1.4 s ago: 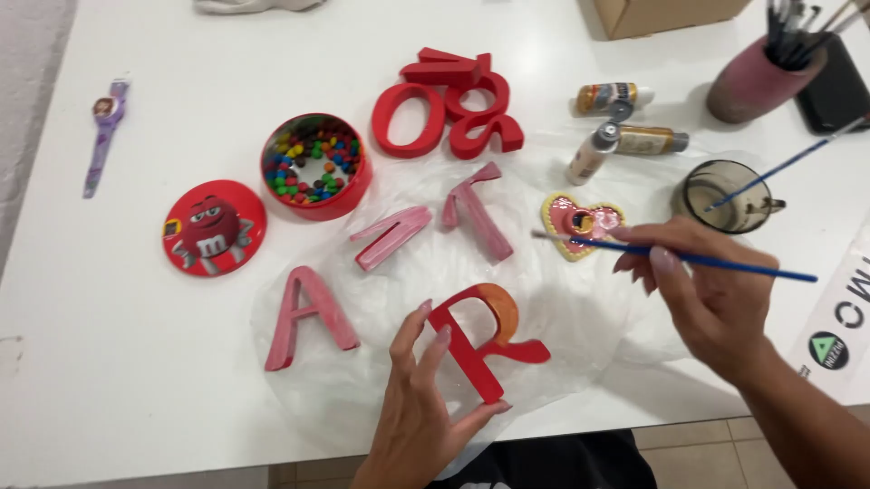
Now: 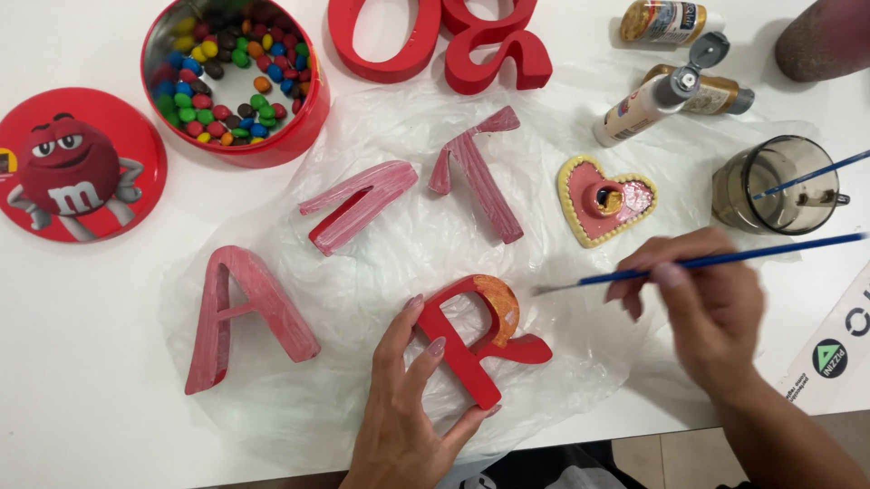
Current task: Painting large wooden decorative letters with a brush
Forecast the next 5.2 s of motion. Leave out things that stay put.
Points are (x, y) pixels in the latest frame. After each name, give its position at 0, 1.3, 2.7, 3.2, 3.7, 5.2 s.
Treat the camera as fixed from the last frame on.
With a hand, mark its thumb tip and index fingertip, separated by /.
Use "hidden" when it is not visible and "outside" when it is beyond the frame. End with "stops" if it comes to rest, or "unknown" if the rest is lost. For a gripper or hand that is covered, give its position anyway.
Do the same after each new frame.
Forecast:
blue flat paintbrush: (700, 262) (661, 277) (774, 223) (817, 229) (630, 259) (556, 264)
left hand: (496, 403)/(442, 346) (504, 400)/(444, 340) (502, 412)/(427, 320) (506, 411)/(431, 328) (504, 410)/(438, 344) (500, 402)/(428, 341)
right hand: (663, 269)/(647, 266) (630, 285)/(598, 280) (733, 211)/(731, 204) (763, 213)/(745, 215) (581, 279)/(569, 268) (522, 281)/(508, 273)

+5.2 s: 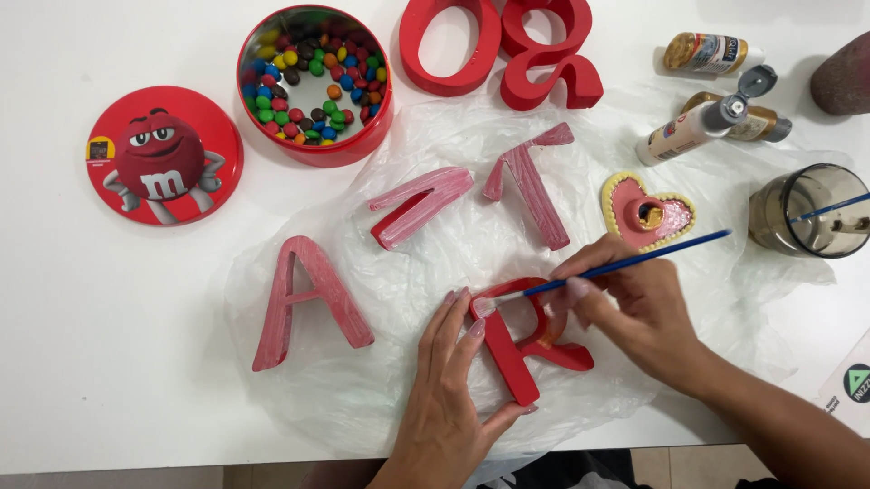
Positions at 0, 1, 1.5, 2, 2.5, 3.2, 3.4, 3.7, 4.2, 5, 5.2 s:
blue flat paintbrush: (605, 268) (619, 294) (609, 308) (638, 317) (648, 323) (640, 316) (634, 311) (625, 304) (628, 288) (614, 287) (619, 278)
right hand: (572, 282)/(557, 274) (583, 308)/(570, 301) (585, 315)/(570, 320) (606, 328)/(596, 327) (604, 335)/(594, 322) (598, 330)/(590, 326) (588, 325)/(577, 317) (585, 317)/(573, 311) (587, 298)/(579, 296) (575, 295)/(563, 288) (580, 288)/(573, 283)

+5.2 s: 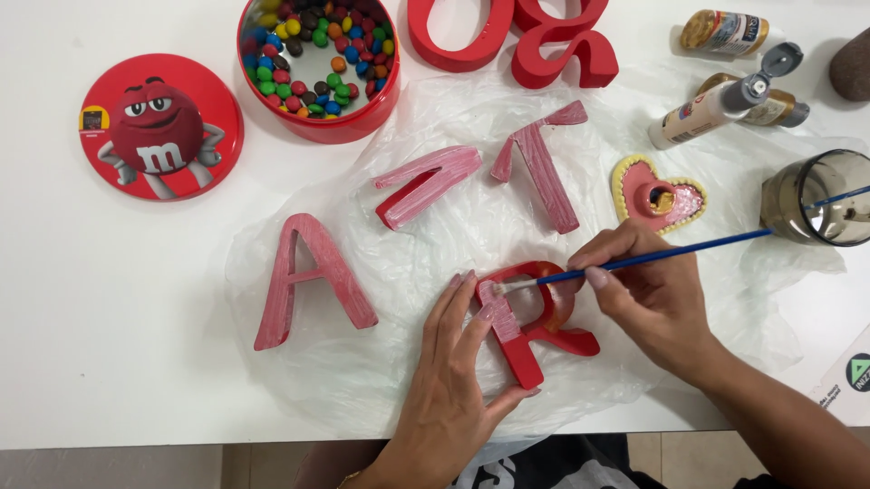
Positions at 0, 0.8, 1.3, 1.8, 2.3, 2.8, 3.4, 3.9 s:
blue flat paintbrush: (631, 261) (796, 276) (787, 117) outside (832, 171) (826, 158) outside (796, 93)
white paint bottle with grey flip cap: (705, 111) (705, 111) (715, 107) outside (766, 194) (762, 188) (800, 177) (740, 97)
left hand: (541, 377)/(492, 319) (538, 384)/(491, 319) (532, 388)/(483, 303) (535, 387)/(483, 298) (534, 385)/(484, 308) (535, 384)/(488, 309) (538, 382)/(490, 312) (532, 386)/(476, 297)
right hand: (590, 270)/(583, 266) (714, 253)/(687, 247) (689, 132)/(768, 124) (859, 159)/outside (837, 188)/(787, 169) (841, 178)/(784, 163) (857, 184)/(814, 148) (698, 137)/(741, 87)

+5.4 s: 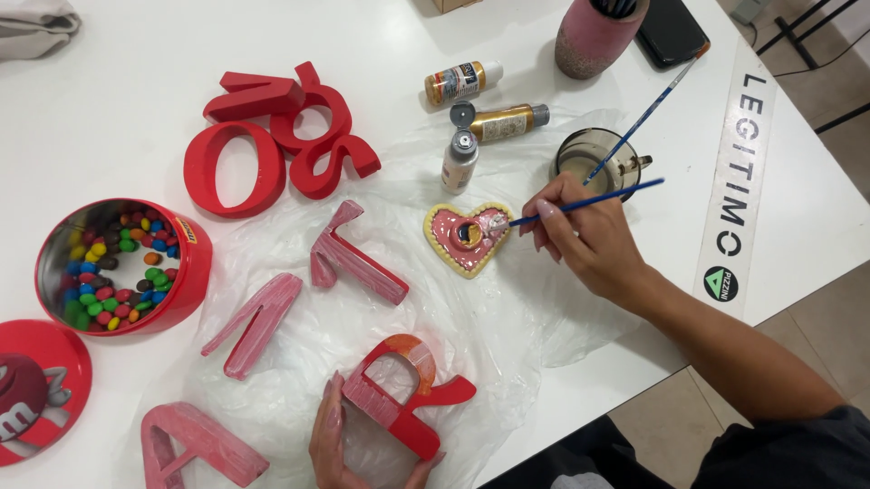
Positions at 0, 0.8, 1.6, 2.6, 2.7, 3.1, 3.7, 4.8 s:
blue flat paintbrush: (578, 204) (467, 275) (452, 275) (438, 283) (427, 304) (426, 314) (470, 319) (472, 380)
red wooden letter R: (405, 394) (396, 400) stops
left hand: (354, 426)/(336, 392) (431, 448)/(341, 416) (430, 446)/(343, 421) (431, 445)/(340, 424) (429, 443)/(338, 425) (432, 446)/(343, 420) stops
right hand: (544, 200)/(532, 214) (444, 298)/(439, 303) (429, 295)/(425, 303) (407, 307)/(408, 311) (397, 330)/(394, 331) (397, 342)/(389, 332) (432, 334)/(427, 324) (427, 369)/(415, 368)

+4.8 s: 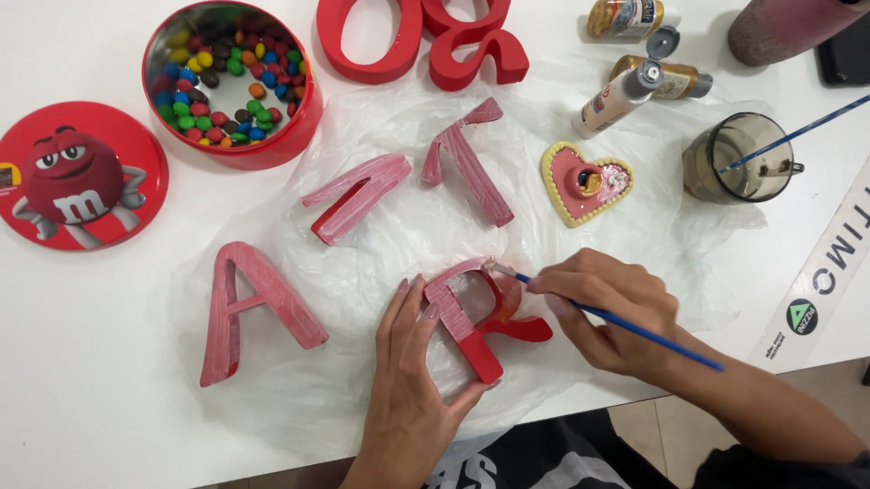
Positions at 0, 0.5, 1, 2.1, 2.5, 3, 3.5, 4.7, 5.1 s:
blue flat paintbrush: (605, 315) (624, 380) (631, 394) (656, 341) (604, 307) (658, 300) (614, 307) (660, 276) (670, 292)
red wooden letter R: (481, 316) (481, 316) (481, 316) (474, 313) (450, 300) stops
left hand: (495, 371)/(440, 313) (495, 369)/(441, 312) (495, 369)/(439, 315) (490, 373)/(434, 313) (472, 355)/(405, 307) stops
right hand: (554, 291)/(538, 286) (566, 345)/(554, 340) (563, 340)/(553, 346) (617, 337)/(585, 323) (593, 304)/(568, 301) (633, 296)/(610, 296) (578, 306)/(550, 300) (620, 269)/(597, 277) (628, 285)/(605, 296)

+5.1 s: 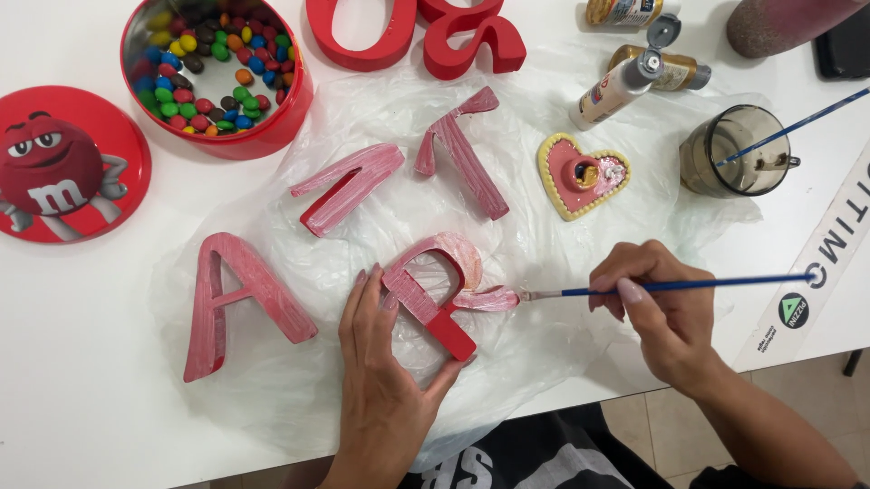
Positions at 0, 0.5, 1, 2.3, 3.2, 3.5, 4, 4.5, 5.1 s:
blue flat paintbrush: (666, 285) (667, 295) (582, 296) (602, 248) (560, 276) (571, 316) (523, 305) (537, 321) (498, 328)
right hand: (624, 278)/(600, 289) (619, 287)/(595, 293) (541, 299)/(514, 295) (550, 248)/(533, 257) (508, 281)/(490, 278) (509, 306)/(493, 311) (472, 297)/(443, 283) (476, 309)/(458, 311) (448, 316)/(426, 306)

